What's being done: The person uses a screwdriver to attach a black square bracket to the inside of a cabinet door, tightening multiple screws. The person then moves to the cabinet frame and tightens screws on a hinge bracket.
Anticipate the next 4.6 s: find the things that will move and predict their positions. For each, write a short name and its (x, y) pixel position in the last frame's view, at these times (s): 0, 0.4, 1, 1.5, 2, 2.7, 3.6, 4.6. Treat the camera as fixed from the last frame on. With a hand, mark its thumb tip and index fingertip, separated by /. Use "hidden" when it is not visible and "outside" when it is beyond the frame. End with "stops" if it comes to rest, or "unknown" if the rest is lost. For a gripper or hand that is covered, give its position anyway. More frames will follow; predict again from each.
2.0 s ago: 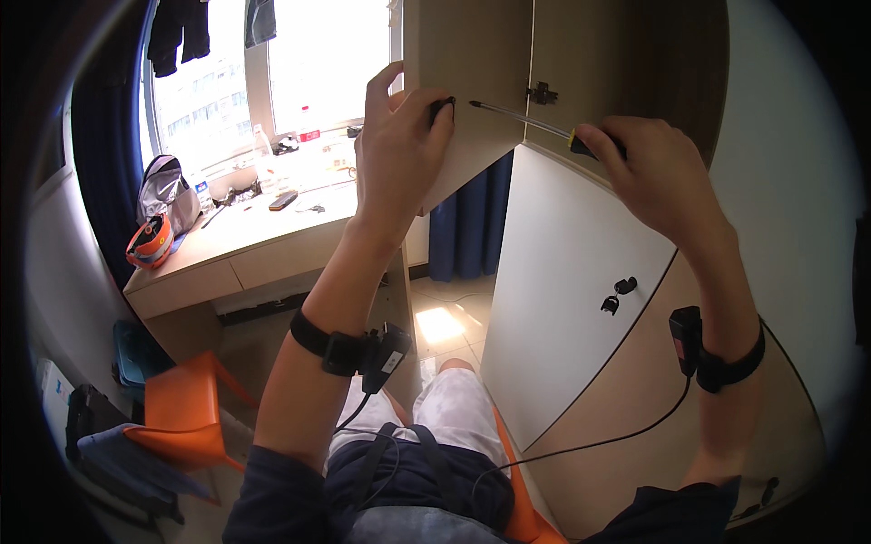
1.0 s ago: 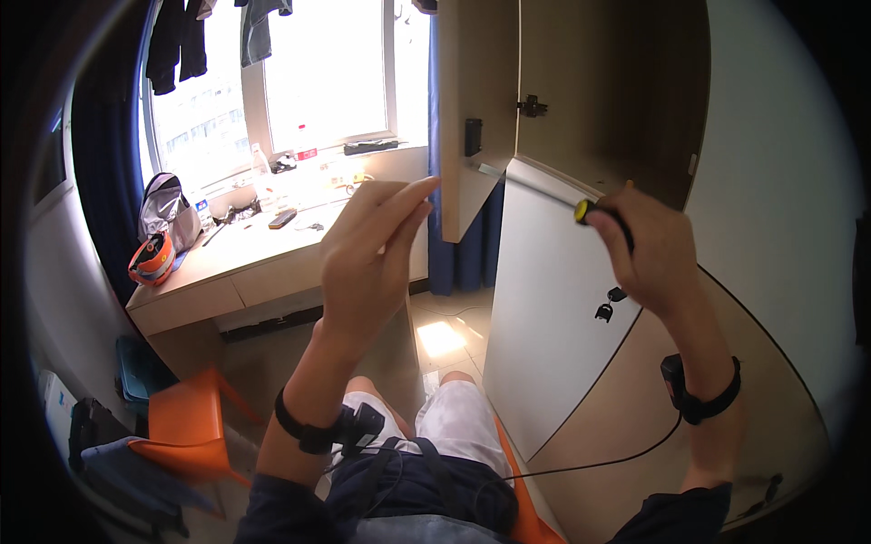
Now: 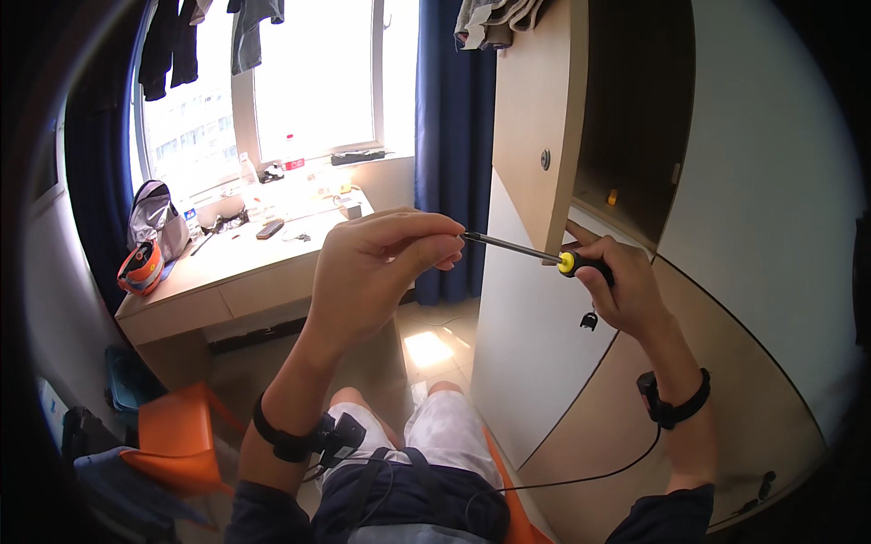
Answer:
black and yellow screwdriver: (558, 260) (556, 261) (547, 264) (506, 249) (402, 244) (387, 206) (499, 185) (408, 181)
light wooden cabinet door: (538, 116) (539, 119) (542, 120) (527, 123) (468, 108) (421, 87) (393, 133) (364, 125)
small metal screw: (461, 234) (457, 237) (453, 244) (404, 208) (291, 203) hidden (402, 134) (335, 176)
left hand: (445, 242)/(456, 228) (446, 242)/(452, 230) (442, 244)/(444, 238) (395, 195)/(405, 198) (298, 218)/(326, 193) (365, 179)/(355, 167) (340, 160)/(319, 153) (331, 170)/(315, 157)
right hand: (570, 272)/(586, 260) (567, 274)/(583, 263) (556, 280)/(572, 263) (522, 261)/(533, 252) (420, 254)/(438, 253) (398, 198)/(390, 218) (540, 227)/(548, 189) (422, 196)/(441, 150)

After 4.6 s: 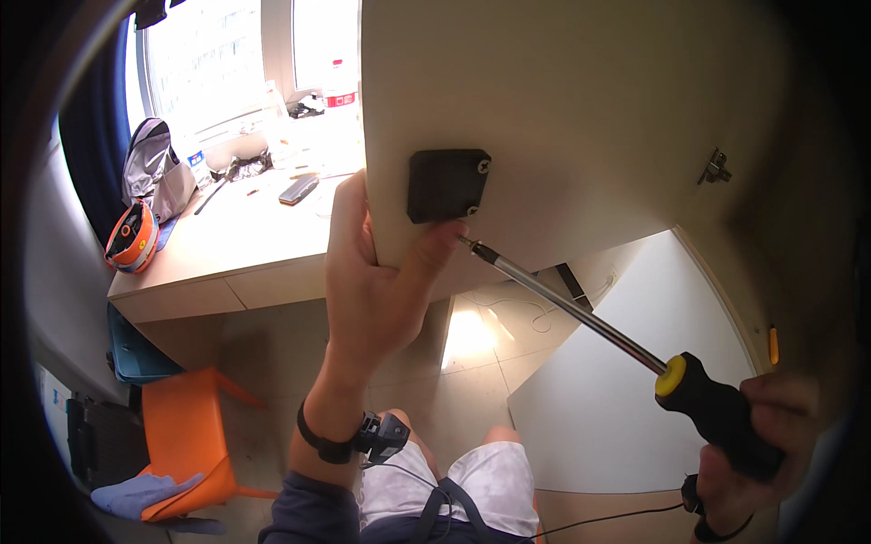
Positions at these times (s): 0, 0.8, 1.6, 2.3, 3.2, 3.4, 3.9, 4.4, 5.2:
black and yellow screwdriver: (656, 366) (622, 516) (625, 535) outside outside outside outside outside outside
light wooden cabinet door: (538, 116) (566, 166) (589, 182) (662, 209) (775, 221) (778, 222) (778, 226) (770, 245) (792, 319)
small metal screw: (463, 239) (493, 358) (511, 385) (566, 435) (656, 463) (660, 466) (659, 464) (653, 456) (663, 459)
left hand: (458, 228)/(412, 172) (511, 369)/(439, 273) (518, 388)/(450, 304) (601, 461)/(549, 389) (653, 492)/(644, 436) (653, 493)/(648, 439) (651, 491)/(653, 441) (656, 494)/(655, 441) (647, 483)/(681, 447)
right hand: (690, 472)/(759, 407) outside outside unknown

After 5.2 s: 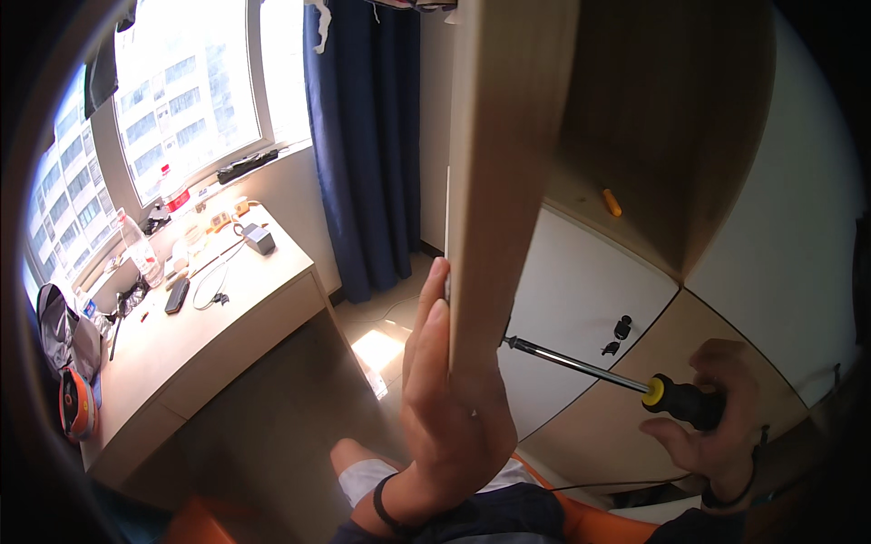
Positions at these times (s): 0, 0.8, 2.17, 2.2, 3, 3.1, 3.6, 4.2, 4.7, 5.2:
black and yellow screwdriver: (637, 386) (665, 366) (665, 357) (665, 355) (663, 353) (660, 355) (660, 357) (657, 365) (647, 370) (668, 359)
light wooden cabinet door: (504, 163) (555, 166) (544, 177) (543, 177) (522, 180) (523, 180) (520, 178) (510, 180) (515, 186) (532, 185)
small metal screw: (506, 340) hidden hidden hidden hidden hidden (526, 332) (516, 331) hidden hidden
left hand: (475, 360)/(437, 310) (497, 351)/(465, 300) (487, 360)/(458, 303) (485, 361)/(457, 304) (489, 353)/(442, 315) (487, 353)/(443, 315) (486, 340)/(448, 303) (480, 338)/(442, 306) (475, 347)/(446, 301) (481, 349)/(448, 298)
right hand: (651, 414)/(697, 369) (673, 387)/(712, 361) (694, 394)/(716, 337) (694, 391)/(716, 338) (680, 393)/(709, 347) (678, 399)/(705, 350) (676, 385)/(708, 349) (679, 404)/(704, 352) (692, 380)/(677, 389) (692, 387)/(709, 354)

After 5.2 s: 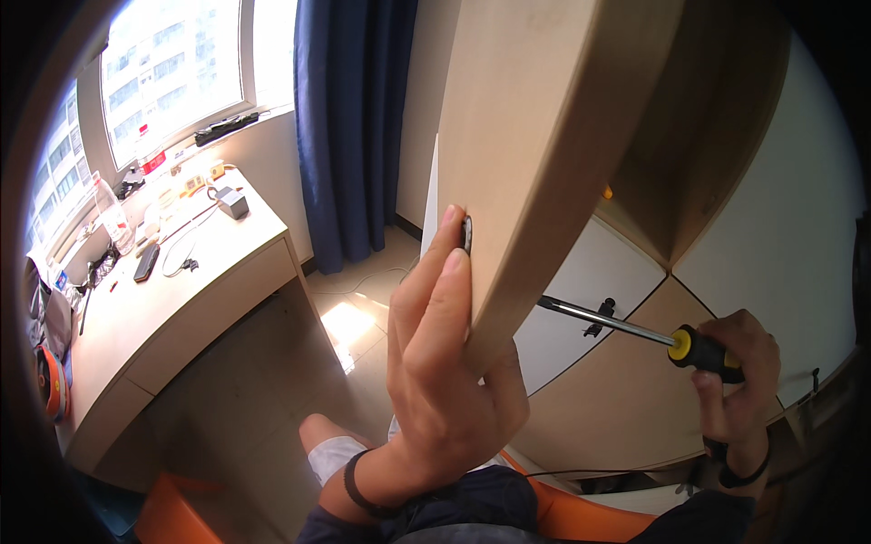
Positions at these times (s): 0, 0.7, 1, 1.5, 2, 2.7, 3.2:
black and yellow screwdriver: (664, 340) (657, 346) (655, 343) (651, 343) (651, 349) (634, 349) (640, 357)
left hand: (478, 315)/(455, 251) (506, 321)/(445, 263) (510, 328)/(451, 259) (496, 334)/(419, 272) (613, 389)/(621, 330) (614, 346)/(628, 325) (366, 443)/(315, 421)
right hand: (687, 370)/(704, 338) (673, 388)/(699, 338) (678, 378)/(697, 324) (731, 432)/(712, 327) (722, 362)/(714, 322) (691, 391)/(729, 345) (734, 413)/(739, 342)

